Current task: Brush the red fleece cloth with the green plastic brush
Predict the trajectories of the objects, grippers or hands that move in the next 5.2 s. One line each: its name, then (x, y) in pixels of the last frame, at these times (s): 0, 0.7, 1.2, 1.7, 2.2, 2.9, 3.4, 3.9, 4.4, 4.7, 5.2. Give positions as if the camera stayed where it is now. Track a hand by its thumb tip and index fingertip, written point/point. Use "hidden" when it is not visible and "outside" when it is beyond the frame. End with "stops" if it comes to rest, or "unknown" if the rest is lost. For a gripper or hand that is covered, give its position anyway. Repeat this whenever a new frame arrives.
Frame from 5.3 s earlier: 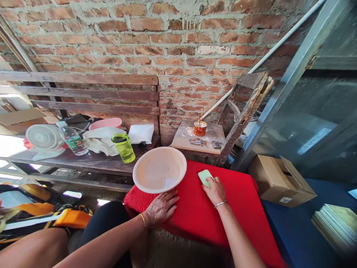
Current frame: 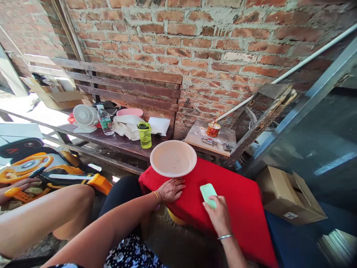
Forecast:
green plastic brush: (209, 195) (277, 223) (221, 209) (269, 230) (238, 220) (264, 234) (198, 200) (233, 209) (233, 206) (196, 196) (274, 222)
right hand: (207, 201)/(209, 198) (266, 223)/(270, 228) (215, 215)/(219, 213) (259, 231)/(266, 236) (232, 226)/(235, 224) (254, 234)/(260, 237) (194, 207)/(197, 203) (228, 213)/(232, 212) (229, 212)/(232, 210) (195, 206)/(196, 199) (262, 220)/(269, 222)

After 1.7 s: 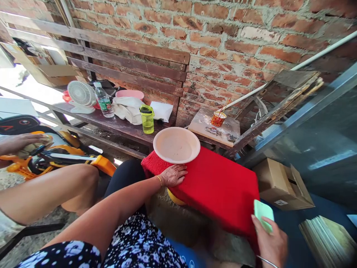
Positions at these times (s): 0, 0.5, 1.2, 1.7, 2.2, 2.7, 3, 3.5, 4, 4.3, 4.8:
green plastic brush: (264, 215) (236, 206) (258, 218) (199, 186) (232, 196) (233, 193) (197, 182) (269, 209) (204, 176) (247, 192) (208, 174)
right hand: (254, 215)/(260, 220) (230, 210)/(233, 209) (250, 218)/(254, 220) (196, 192)/(198, 189) (227, 199)/(230, 198) (228, 198)/(231, 196) (196, 191)/(197, 185) (257, 206)/(263, 209) (204, 184)/(204, 178) (242, 194)/(244, 193) (205, 179)/(206, 176)

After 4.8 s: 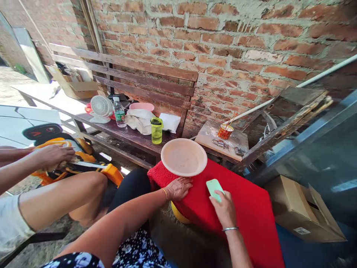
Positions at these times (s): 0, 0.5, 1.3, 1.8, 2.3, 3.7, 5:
green plastic brush: (215, 190) (270, 210) (230, 185) outside (288, 259) (227, 215) hidden
right hand: (212, 195)/(213, 192) (264, 209)/(265, 211) (226, 190)/(228, 188) (299, 261)/(304, 266) (286, 255)/(288, 258) (222, 221)/(225, 217) unknown

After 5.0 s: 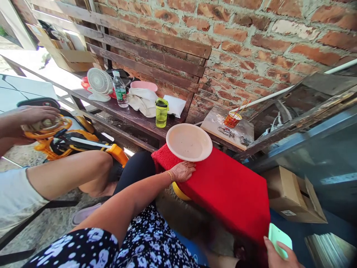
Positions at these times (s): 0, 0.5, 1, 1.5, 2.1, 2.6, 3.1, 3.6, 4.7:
green plastic brush: hidden (224, 206) (238, 215) outside (257, 236) (220, 208) outside (211, 199) (280, 224)

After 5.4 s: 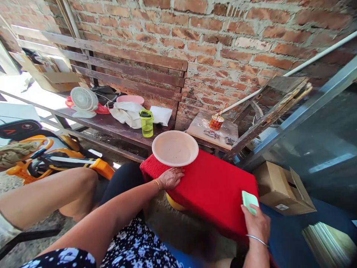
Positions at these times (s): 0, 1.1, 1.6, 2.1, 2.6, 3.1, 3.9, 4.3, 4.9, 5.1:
green plastic brush: (250, 203) (264, 211) (203, 172) (244, 184) (238, 178) (205, 157) (240, 192) (266, 218) (254, 206) (261, 211)
right hand: (243, 203)/(248, 204) (255, 209)/(261, 212) (203, 179)/(204, 175) (237, 187)/(241, 187) (232, 179)/(236, 180) (205, 163)/(205, 160) unknown

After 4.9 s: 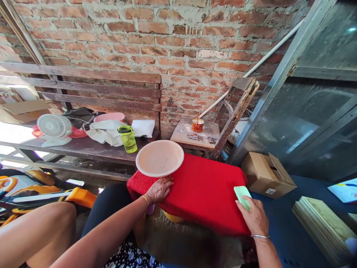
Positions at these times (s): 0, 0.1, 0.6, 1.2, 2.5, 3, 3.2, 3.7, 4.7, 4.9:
green plastic brush: (243, 197) (250, 200) (242, 196) (226, 178) hidden (208, 193) (227, 196) (258, 217) (273, 227) (263, 219)
right hand: (240, 201)/(243, 197) (246, 201)/(250, 200) (239, 198)/(242, 196) (222, 184)/(224, 179) unknown

